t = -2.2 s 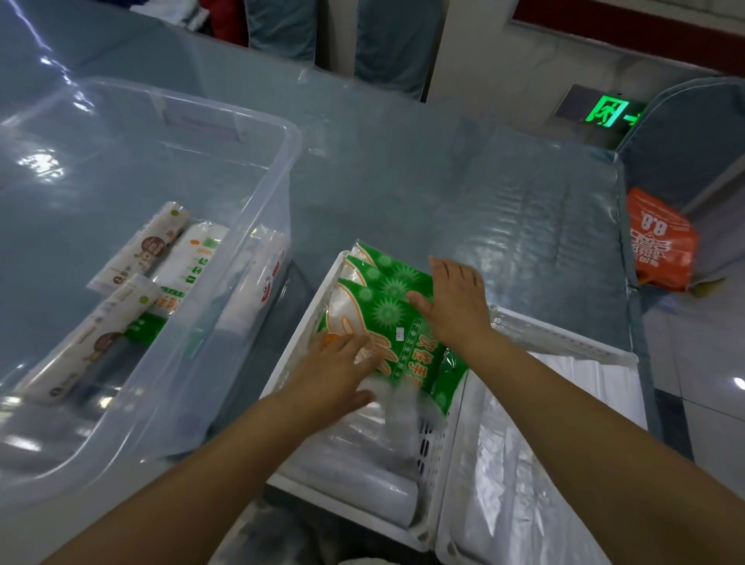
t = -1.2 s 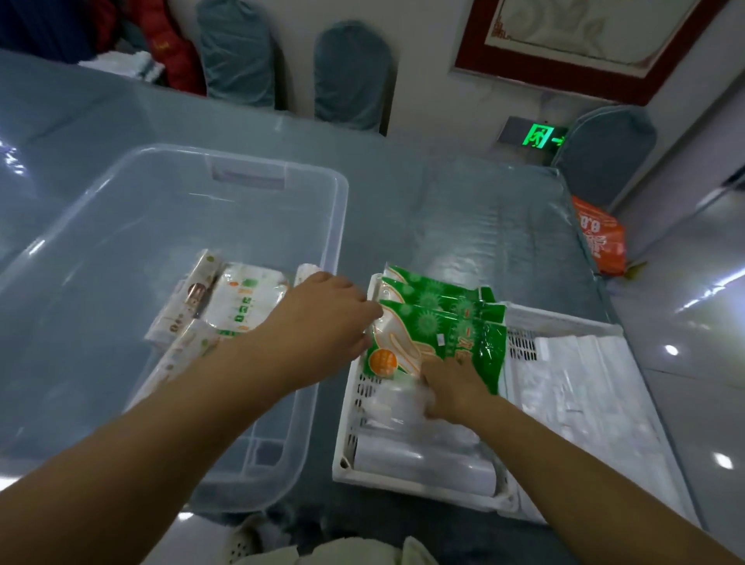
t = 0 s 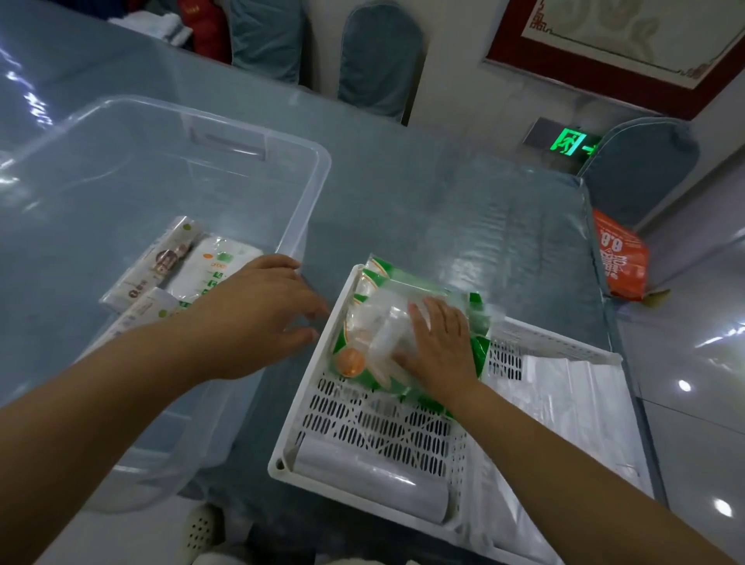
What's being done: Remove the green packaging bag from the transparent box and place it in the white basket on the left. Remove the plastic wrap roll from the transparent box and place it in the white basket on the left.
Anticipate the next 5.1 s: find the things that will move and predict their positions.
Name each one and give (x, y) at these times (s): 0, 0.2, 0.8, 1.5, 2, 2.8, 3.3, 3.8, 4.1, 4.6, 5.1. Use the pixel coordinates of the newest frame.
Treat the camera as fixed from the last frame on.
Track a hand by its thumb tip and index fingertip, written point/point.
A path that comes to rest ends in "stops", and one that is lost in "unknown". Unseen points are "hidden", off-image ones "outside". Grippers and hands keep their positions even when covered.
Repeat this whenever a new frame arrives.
printed plastic wrap roll: (132, 323) (132, 323) (132, 323) (84, 355) (164, 145) (226, 156) (361, 115) (506, 303) (489, 316) (440, 364) (388, 435)
printed plastic wrap roll: (269, 280) (269, 280) (269, 280) (269, 280) (269, 280) (240, 288) (251, 195) (408, 403) (409, 424) (398, 407) (384, 398)
left hand: (327, 324)/(340, 306) (325, 323)/(338, 306) (80, 205)/(107, 199) (1, 197)/(34, 200) (122, 231)/(129, 231) (241, 294)/(231, 290) (183, 259)/(190, 195) (387, 406)/(400, 365) (375, 425)/(387, 391) (345, 412)/(359, 380) (357, 414)/(343, 369)
right hand: (392, 355)/(415, 307) (394, 348)/(414, 300) (259, 179)/(252, 159) (108, 294)/(137, 296) (180, 146)/(220, 134) (247, 168)/(285, 175) (391, 168)/(434, 182) (546, 329)/(576, 331) (528, 334)/(550, 331) (488, 375)/(499, 364) (418, 466)/(431, 428)

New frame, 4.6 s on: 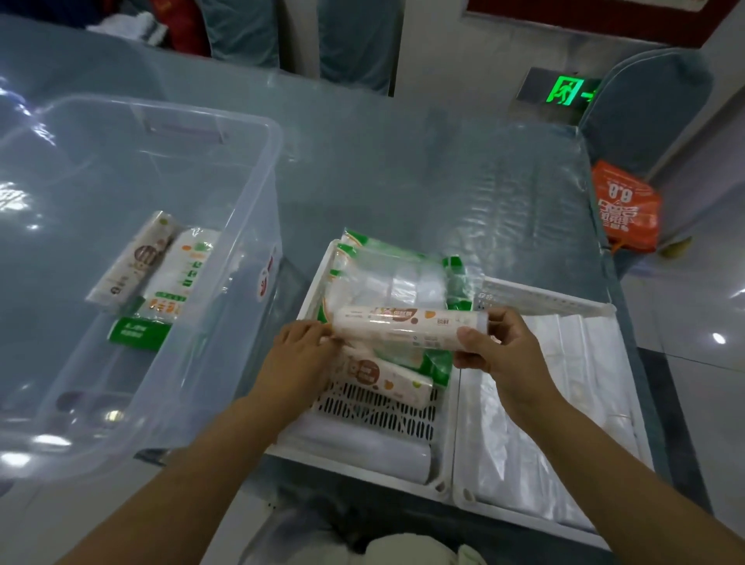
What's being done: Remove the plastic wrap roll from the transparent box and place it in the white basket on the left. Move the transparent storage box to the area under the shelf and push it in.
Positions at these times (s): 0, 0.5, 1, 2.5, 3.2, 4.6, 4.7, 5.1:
printed plastic wrap roll: (407, 327) (365, 400) (366, 406) (347, 401) stops
printed plastic wrap roll: (380, 375) (362, 366) (368, 370) (360, 369) stops
green packaging bag: (393, 312) (393, 312) (393, 312) (389, 312) (398, 314) (367, 329) stops
left hand: (323, 384)/(336, 351) (330, 384)/(316, 342) (345, 387)/(331, 340) (350, 240)/(355, 235) (398, 266)/(394, 241) (158, 249)/(192, 226) (70, 230)/(111, 202) outside
right hand: (456, 333)/(468, 322) (394, 429)/(406, 392) (393, 406)/(398, 370) (453, 258)/(456, 264) (455, 256)/(451, 256) (334, 398)/(356, 360) (301, 369)/(324, 333) (151, 305)/(170, 308)

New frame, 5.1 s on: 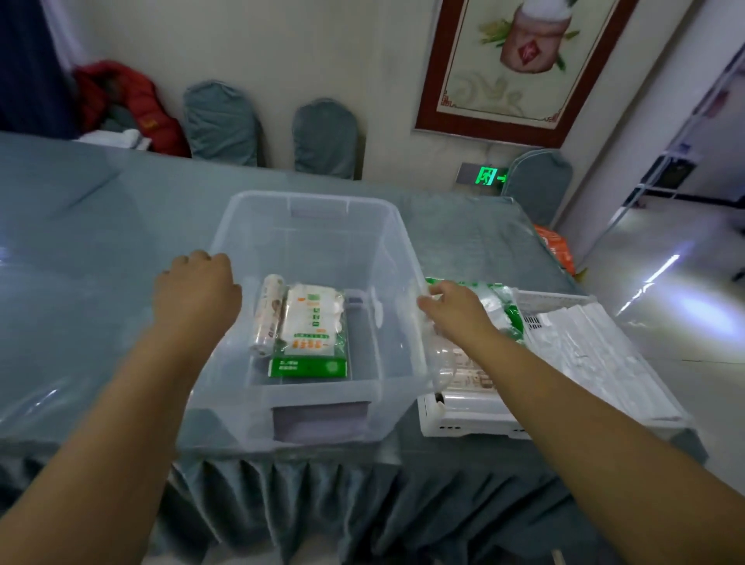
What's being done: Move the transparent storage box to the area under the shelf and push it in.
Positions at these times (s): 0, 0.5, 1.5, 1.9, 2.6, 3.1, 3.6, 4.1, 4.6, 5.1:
transparent storage box: (314, 315) (326, 314) outside outside outside outside outside outside (734, 258) (728, 230)
left hand: (226, 284)/(217, 268) (192, 295)/(192, 286) outside outside outside outside outside outside outside (741, 186)/(735, 181)
right hand: (419, 297)/(422, 300) (438, 326)/(455, 332) outside outside outside outside outside outside outside outside

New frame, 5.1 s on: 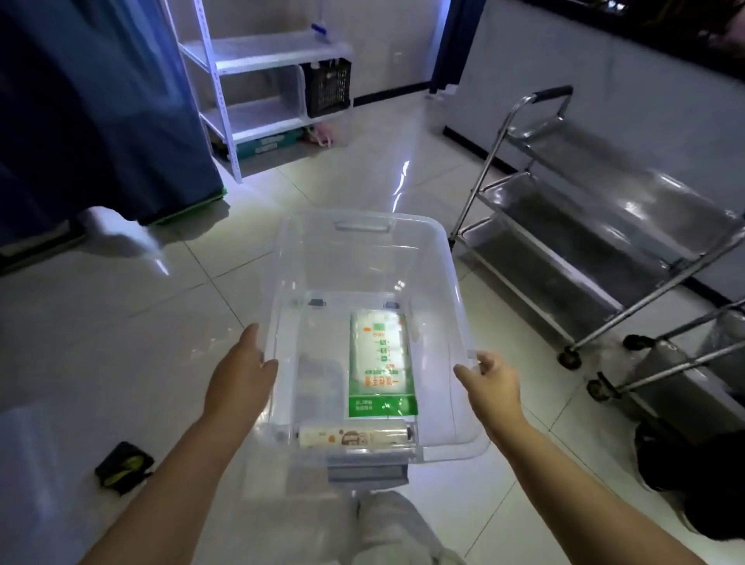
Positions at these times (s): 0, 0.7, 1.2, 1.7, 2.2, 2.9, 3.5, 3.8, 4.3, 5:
transparent storage box: (367, 344) (335, 151) (315, 89) (306, 73) (281, 73) (262, 90) (258, 89) stops
transparent box lid: (298, 93) (298, 93) (298, 93) (298, 93) (298, 93) (298, 93) (298, 93) (298, 93) (293, 89) (282, 98)
left hand: (271, 355)/(255, 321) (284, 152)/(279, 142) (274, 89)/(266, 81) (278, 77)/(272, 72) (258, 80)/(252, 78) (243, 96)/(237, 94) (243, 96)/(238, 96) (247, 92)/(239, 90) (256, 102)/(244, 97) (247, 104)/(238, 100)
right hand: (452, 364)/(460, 353) (386, 153)/(388, 147) (356, 90)/(359, 87) (341, 70)/(342, 72) (313, 71)/(314, 73) (288, 90)/(290, 91) (282, 84)/(283, 84) (299, 68)/(302, 67) (290, 69)/(291, 71) (263, 88)/(267, 86)

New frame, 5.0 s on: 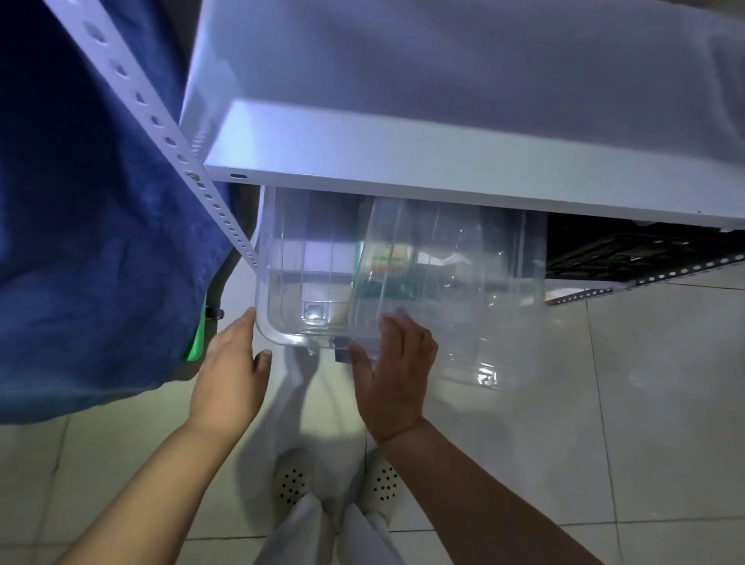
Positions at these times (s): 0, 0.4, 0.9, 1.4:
transparent box lid: (448, 285) (387, 266) (377, 268) (371, 259)
left hand: (260, 350)/(245, 307) (198, 363)/(194, 326) (256, 347)/(246, 313) (280, 306)/(277, 309)
right hand: (353, 335)/(381, 321) (263, 338)/(277, 316) (356, 331)/(368, 309) (474, 300)/(467, 310)

